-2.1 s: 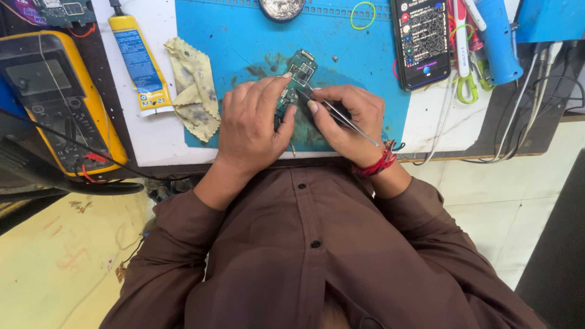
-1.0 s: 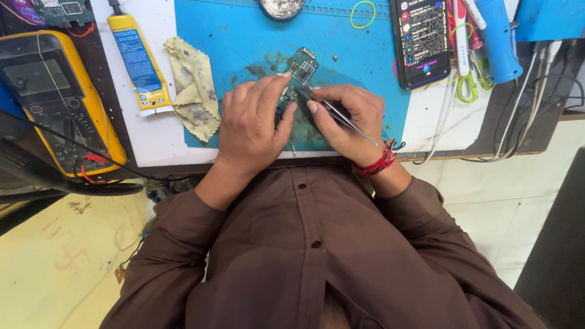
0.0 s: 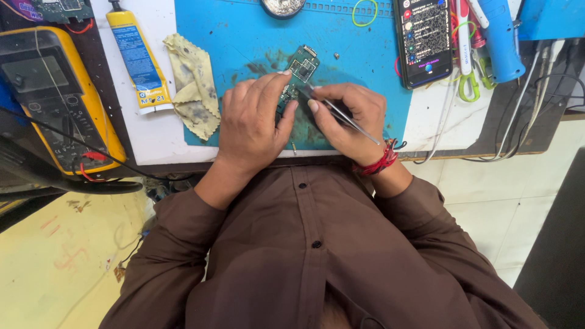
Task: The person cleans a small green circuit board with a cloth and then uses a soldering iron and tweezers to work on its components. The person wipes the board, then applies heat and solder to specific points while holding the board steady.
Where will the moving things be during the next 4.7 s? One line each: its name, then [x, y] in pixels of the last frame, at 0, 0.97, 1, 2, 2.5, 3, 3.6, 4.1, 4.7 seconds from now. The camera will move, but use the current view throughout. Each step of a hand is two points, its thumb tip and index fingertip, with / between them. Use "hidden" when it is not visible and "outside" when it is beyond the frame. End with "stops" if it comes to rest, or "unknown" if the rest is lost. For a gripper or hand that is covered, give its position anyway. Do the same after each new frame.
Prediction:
metal tweezers: [343, 115] [344, 116] [344, 117] [374, 99] [367, 66] stops
stained pale yellow cloth: [193, 86] [193, 86] [193, 86] [202, 81] [256, 109] [324, 144] [345, 126] [294, 98] [301, 94]
left hand: [294, 104]/[287, 72] [293, 102]/[283, 71] [293, 102]/[284, 71] [210, 107]/[195, 95] [229, 109]/[242, 103] [307, 158]/[306, 151] [305, 142]/[300, 132] [284, 113]/[280, 89] [285, 119]/[280, 88]
right hand: [315, 102]/[319, 92] [314, 104]/[316, 97] [314, 105]/[316, 98] [356, 83]/[367, 70] [377, 82]/[423, 48] [331, 178]/[327, 122] [341, 106]/[340, 99] [311, 118]/[297, 103] [311, 109]/[299, 96]

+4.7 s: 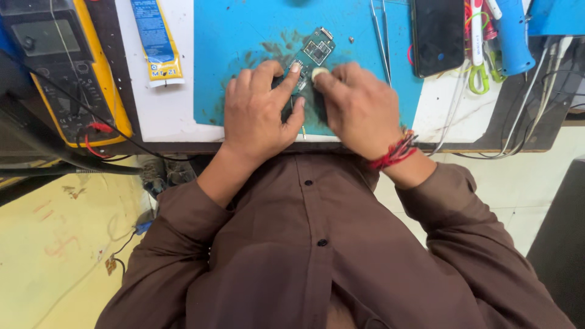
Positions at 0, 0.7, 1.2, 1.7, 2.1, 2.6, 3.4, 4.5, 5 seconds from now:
stained pale yellow cloth: [319, 74] [306, 90] [312, 80] [314, 72] [312, 88] [313, 67] [310, 65] [313, 73] [323, 64]
right hand: [327, 92]/[317, 77] [313, 113]/[302, 95] [317, 105]/[309, 81] [319, 98]/[313, 73] [321, 99]/[312, 89] [325, 88]/[312, 71] [325, 85]/[312, 69] [322, 100]/[310, 77] [330, 91]/[317, 72]

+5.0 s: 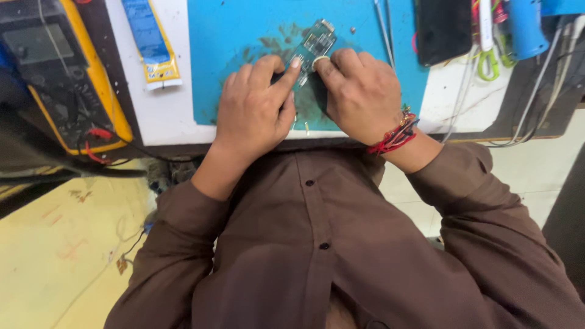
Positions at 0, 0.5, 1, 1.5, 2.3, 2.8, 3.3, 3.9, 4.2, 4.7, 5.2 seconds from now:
stained pale yellow cloth: [320, 61] [307, 84] [303, 87] [320, 130] [341, 140] [299, 79] [302, 83] [299, 80] [300, 77] [297, 75] [295, 75]
left hand: [289, 97]/[298, 63] [290, 94]/[300, 60] [287, 99]/[300, 65] [305, 124]/[302, 92] [326, 144]/[320, 138] [291, 101]/[291, 78] [287, 98]/[288, 79] [289, 100]/[289, 81] [288, 97]/[288, 78] [287, 99]/[287, 80] [288, 100]/[288, 84]
right hand: [327, 89]/[314, 70] [315, 98]/[300, 79] [308, 113]/[296, 91] [323, 133]/[318, 123] [345, 125]/[331, 124] [309, 95]/[300, 78] [304, 93]/[296, 78] [303, 94]/[294, 74] [307, 93]/[295, 72] [303, 92]/[294, 72] [307, 95]/[298, 76]

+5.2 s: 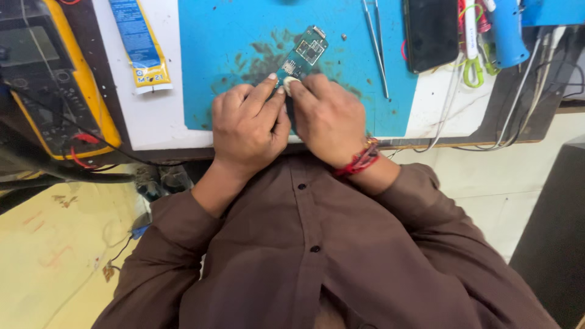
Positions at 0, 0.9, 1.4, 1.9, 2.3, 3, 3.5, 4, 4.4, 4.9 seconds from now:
small green circuit board: [300, 57] [299, 60] [300, 60] [301, 57] [301, 63] [295, 65] [296, 65] [288, 63] [281, 64] [281, 64]
stained pale yellow cloth: [289, 83] [299, 85] [297, 89] [302, 77] [289, 105] [319, 71] [308, 55] [290, 73] [281, 73] [278, 77]
left hand: [282, 108]/[282, 91] [281, 106]/[282, 89] [282, 106]/[283, 88] [281, 107]/[282, 89] [283, 107]/[284, 89] [295, 99]/[281, 59] [283, 88]/[284, 58] [268, 80]/[271, 62] stops
right hand: [301, 102]/[292, 84] [315, 98]/[301, 82] [311, 102]/[300, 82] [313, 96]/[302, 79] [306, 115]/[291, 99] [325, 77]/[322, 69] [319, 65]/[312, 57] [307, 84]/[288, 72] [298, 82]/[283, 67] [300, 95]/[283, 76]

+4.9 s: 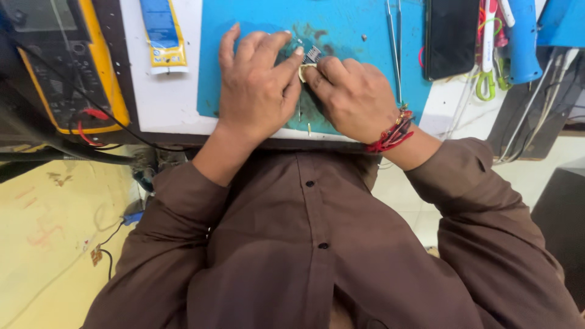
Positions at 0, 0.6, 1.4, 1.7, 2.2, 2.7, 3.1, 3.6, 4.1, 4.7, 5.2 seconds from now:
stained pale yellow cloth: [305, 71] [310, 74] [312, 72] [313, 83] [316, 77] [318, 73] [316, 75] [313, 71] stops

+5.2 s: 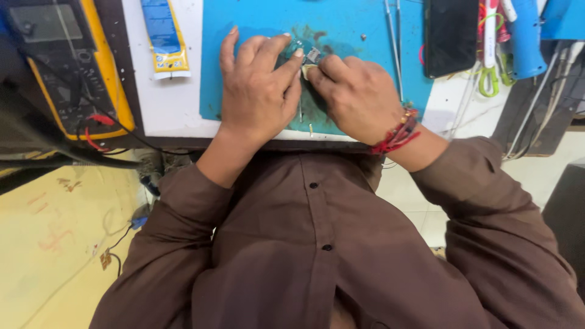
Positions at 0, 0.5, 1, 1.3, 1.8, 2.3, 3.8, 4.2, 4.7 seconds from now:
small green circuit board: [313, 58] [317, 58] [321, 64] [324, 65] [324, 65] [324, 65] [319, 57] stops
metal tweezers: [395, 49] [395, 49] [395, 49] [395, 49] [395, 49] [420, 70] [358, 97] stops
stained pale yellow cloth: [308, 70] [314, 69] [337, 104] [324, 120] [238, 49] [207, 37] stops
left hand: [295, 73]/[301, 54] [299, 74]/[303, 55] [303, 75]/[303, 53] [322, 144]/[323, 106] [243, 55]/[228, 20] [292, 80]/[296, 54] stops
right hand: [329, 95]/[314, 73] [328, 91]/[312, 71] [329, 106]/[341, 95] [332, 122]/[332, 108] [404, 78]/[421, 77] [408, 44]/[416, 39] [331, 77]/[335, 69] stops

